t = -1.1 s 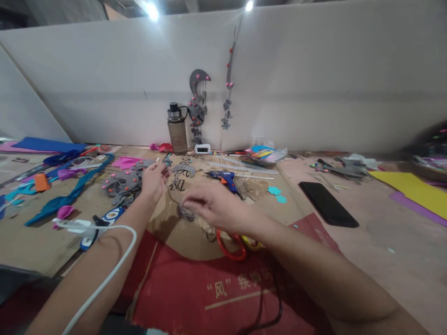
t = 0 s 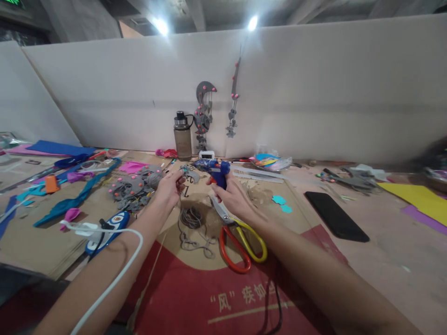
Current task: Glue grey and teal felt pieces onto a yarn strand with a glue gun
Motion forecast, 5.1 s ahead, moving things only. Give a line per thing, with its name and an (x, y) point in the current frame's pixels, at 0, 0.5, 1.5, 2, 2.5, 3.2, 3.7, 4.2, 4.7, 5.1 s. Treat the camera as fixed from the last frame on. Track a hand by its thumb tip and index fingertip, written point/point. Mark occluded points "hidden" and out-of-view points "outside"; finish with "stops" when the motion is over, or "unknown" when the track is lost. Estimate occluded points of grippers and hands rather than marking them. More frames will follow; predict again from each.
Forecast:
blue hot glue gun: (218, 171) (214, 174) (225, 170) (220, 182) (238, 184) (238, 184) (238, 184) (238, 184) (238, 184) (234, 181)
small grey and teal felt piece: (184, 172) (188, 173) (184, 171) (197, 173) (204, 177) (206, 178) (211, 183) (198, 178) (172, 166) (170, 166)
left hand: (184, 171)/(182, 172) (189, 171)/(186, 173) (185, 170)/(182, 171) (194, 175)/(194, 173) (201, 177)/(201, 176) (206, 179)/(206, 180) (212, 188)/(213, 182) (196, 180)/(196, 179) (172, 169)/(170, 172) (171, 168)/(169, 170)
right hand: (214, 184)/(210, 180) (210, 186)/(208, 181) (220, 182)/(216, 177) (220, 176)/(224, 176) (208, 181)/(211, 182) (209, 179)/(213, 179) (214, 184)/(215, 186) (206, 190)/(204, 186) (200, 212)/(180, 212) (214, 189)/(217, 198)

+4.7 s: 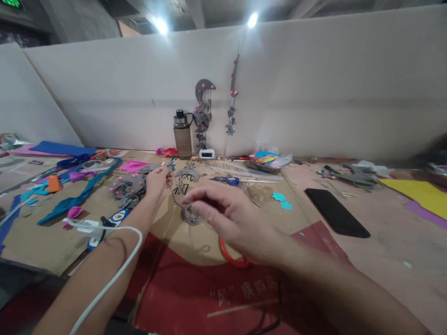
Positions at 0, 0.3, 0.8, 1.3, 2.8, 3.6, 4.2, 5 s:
small grey and teal felt piece: (171, 164) (170, 164) (180, 165) (185, 168) (185, 168) (195, 178) (204, 179) (206, 177)
left hand: (171, 167)/(170, 170) (170, 166)/(168, 168) (182, 166)/(178, 169) (186, 168)/(183, 171) (188, 168)/(183, 171) (201, 180)/(203, 175) (206, 178)/(206, 178) (203, 178)/(203, 177)
right hand: (197, 206)/(177, 207) (213, 185)/(216, 195) (229, 182)/(231, 182) unknown

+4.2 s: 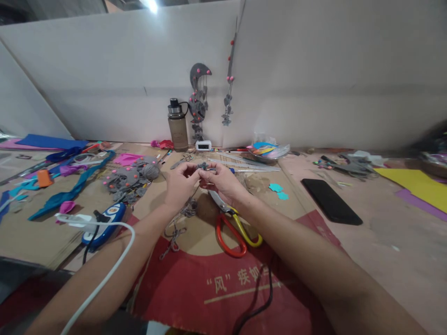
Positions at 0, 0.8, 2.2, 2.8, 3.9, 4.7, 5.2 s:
small grey and teal felt piece: (200, 171) (202, 169) (202, 170) (205, 176) (157, 158) (182, 170) (187, 170)
left hand: (202, 170)/(201, 170) (198, 170)/(198, 169) (201, 170)/(202, 171) (204, 180)/(206, 180) (158, 156)/(155, 159) (188, 171)/(185, 172) (191, 172)/(186, 174)
right hand: (198, 172)/(207, 167) (206, 173)/(208, 170) (205, 169)/(208, 171) (208, 179)/(209, 180) (185, 203)/(178, 210) (225, 183)/(232, 181) (226, 178)/(227, 178)

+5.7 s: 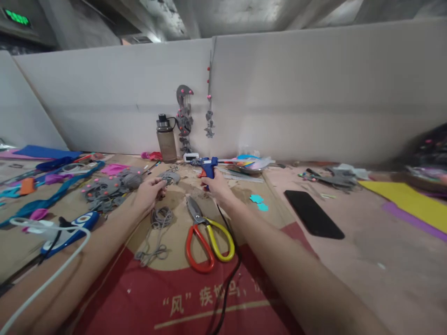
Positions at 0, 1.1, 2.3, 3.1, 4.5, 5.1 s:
blue hot glue gun: (207, 166) (194, 184) (195, 185) (203, 177) hidden hidden
small grey and teal felt piece: (166, 181) (172, 181) (174, 182) (171, 180) (180, 182) (181, 182)
left hand: (168, 180)/(165, 182) (171, 181)/(169, 182) (175, 182)/(173, 184) (173, 180)/(170, 181) (181, 182)/(179, 182) (181, 184)/(179, 184)
right hand: (202, 178)/(202, 172) (189, 194)/(190, 186) (191, 196)/(191, 187) (198, 187)/(199, 182) (183, 184)/(185, 190) (183, 184)/(189, 193)

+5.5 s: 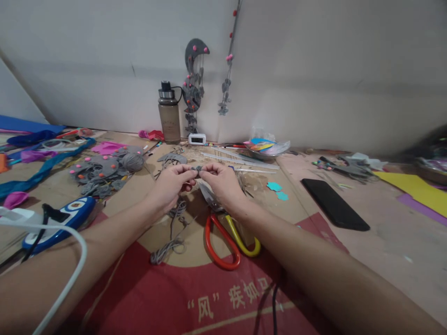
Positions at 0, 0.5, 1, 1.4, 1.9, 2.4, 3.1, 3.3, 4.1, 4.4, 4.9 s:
blue hot glue gun: hidden (232, 169) (228, 170) (226, 171) (224, 172) (231, 169) hidden hidden (225, 170) (227, 148) (214, 154)
small grey and teal felt piece: (198, 171) (200, 175) (166, 158) (153, 147) (173, 154) (197, 165) (201, 169) (196, 169) (180, 158) stops
left hand: (200, 173)/(196, 174) (201, 180)/(200, 181) (166, 158)/(165, 160) (154, 149)/(152, 150) (174, 156)/(170, 158) (195, 167)/(194, 165) (202, 174)/(200, 174) (197, 170)/(195, 173) (183, 159)/(181, 164) (180, 160)/(178, 165) (179, 160)/(176, 164)
right hand: (200, 172)/(200, 173) (203, 178)/(203, 179) (197, 171)/(190, 175) (204, 174)/(204, 185) (227, 179)/(229, 178) (192, 172)/(200, 165) (203, 173)/(205, 173) (201, 173)/(200, 170) (225, 178)/(226, 177) (223, 167)/(221, 157) (212, 171)/(207, 165)

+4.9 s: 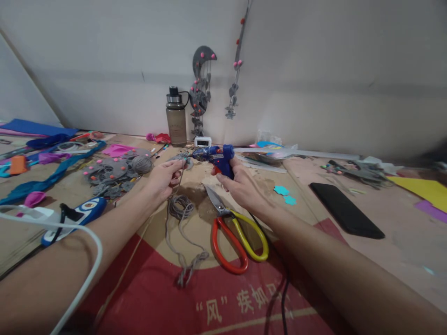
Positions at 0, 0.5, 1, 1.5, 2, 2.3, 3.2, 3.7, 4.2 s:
blue hot glue gun: (222, 157) (218, 161) (228, 157) (227, 172) (237, 176) stops
small grey and teal felt piece: (186, 161) (187, 161) (185, 161) (191, 162) (194, 161) (195, 163) (201, 168) (198, 176) (193, 168)
left hand: (187, 162)/(184, 166) (189, 162)/(186, 166) (186, 162)/(183, 164) (191, 165)/(190, 165) (191, 165)/(191, 164) (194, 165)/(192, 165) (201, 175)/(201, 174) (200, 178)/(198, 180) (194, 167)/(192, 169)
right hand: (219, 174)/(214, 168) (218, 177)/(212, 169) (223, 171)/(222, 162) (225, 171)/(231, 170) (195, 166)/(203, 164) (200, 166)/(201, 168) (203, 169)/(205, 171) (202, 175)/(201, 176) (201, 174)/(200, 180)

